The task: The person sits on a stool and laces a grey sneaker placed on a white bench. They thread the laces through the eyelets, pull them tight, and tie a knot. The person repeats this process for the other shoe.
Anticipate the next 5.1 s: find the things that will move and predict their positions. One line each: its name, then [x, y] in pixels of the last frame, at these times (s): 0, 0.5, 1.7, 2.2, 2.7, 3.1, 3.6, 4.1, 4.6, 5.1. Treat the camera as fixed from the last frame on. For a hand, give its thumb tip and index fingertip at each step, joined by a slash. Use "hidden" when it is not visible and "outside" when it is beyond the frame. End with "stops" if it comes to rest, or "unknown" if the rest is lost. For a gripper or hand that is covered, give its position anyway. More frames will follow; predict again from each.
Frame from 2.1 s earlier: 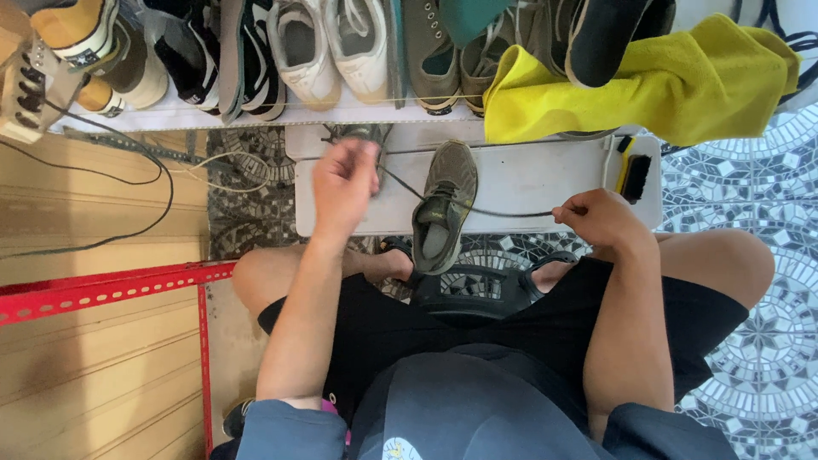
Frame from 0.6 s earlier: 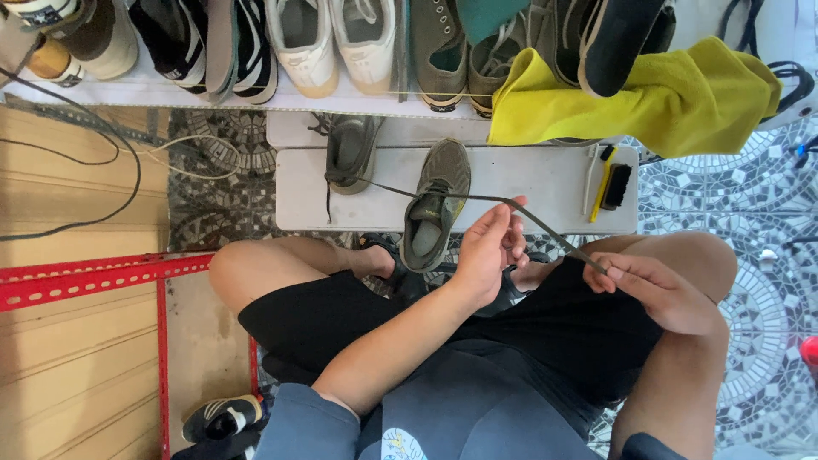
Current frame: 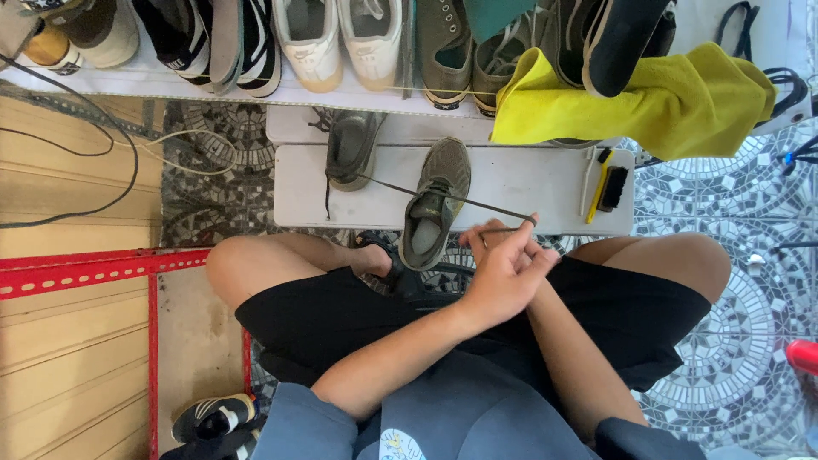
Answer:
grey sneaker: [436, 203] [436, 203] [443, 200] [444, 200] [442, 199] [449, 206] stops
dark grey shoelace: [486, 206] [473, 190] [469, 206] [469, 203] [473, 194] stops
left hand: [554, 248]/[538, 212] [506, 248]/[502, 260] [453, 217]/[443, 211] [453, 215]/[445, 206] [464, 216]/[453, 208] [470, 221]/[462, 212] [454, 214]/[452, 214] [457, 213]/[458, 210] stops
right hand: [465, 215]/[464, 230] [491, 171]/[480, 168] [453, 209]/[454, 208] [457, 209]/[458, 216] [466, 205]/[468, 214] [470, 206]/[474, 213] [466, 205]/[467, 210] [471, 202]/[474, 200] [467, 201]/[472, 203] [470, 205]/[473, 208]

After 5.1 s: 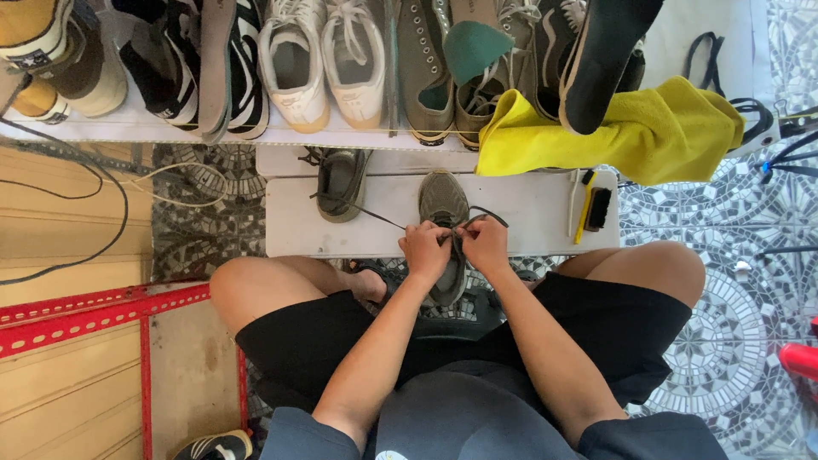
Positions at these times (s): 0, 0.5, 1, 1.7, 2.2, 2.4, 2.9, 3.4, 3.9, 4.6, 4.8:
dark grey shoelace: [468, 221] [468, 218] [463, 218] [482, 213] [479, 213] [480, 213] [480, 216] [480, 216] [479, 222] [482, 221] [477, 225]
right hand: [462, 231]/[465, 233] [460, 228]/[464, 232] [464, 218]/[465, 225] [529, 190]/[523, 191] [523, 182]/[520, 201] [520, 180]/[516, 197] [529, 178]/[524, 198] [529, 176]/[520, 197] [525, 182]/[524, 191] [532, 195]/[531, 193] [509, 216]/[530, 218]

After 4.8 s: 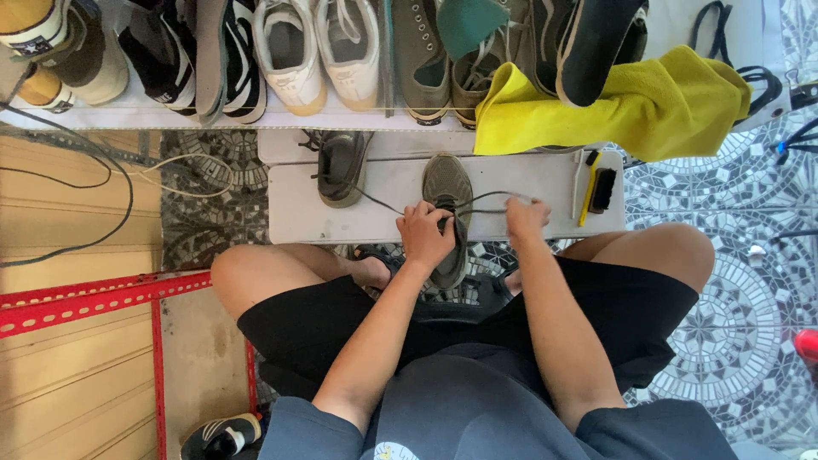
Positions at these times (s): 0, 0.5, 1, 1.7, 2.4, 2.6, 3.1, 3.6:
dark grey shoelace: [479, 211] [469, 210] [464, 200] [451, 197] [440, 205] [437, 212] [426, 233] [410, 248]
left hand: [450, 220]/[448, 220] [447, 219]/[446, 221] [442, 215]/[441, 218] [437, 216]/[438, 221] [426, 231]/[431, 237] [422, 240]/[427, 245] [397, 277]/[399, 291] [334, 341]/[330, 361]
right hand: [512, 201]/[533, 203] [456, 216]/[472, 230] [446, 236]/[466, 221] [449, 217]/[455, 215] [447, 215]/[455, 215] [447, 214]/[455, 216] [450, 210]/[455, 210] [449, 207]/[457, 214]

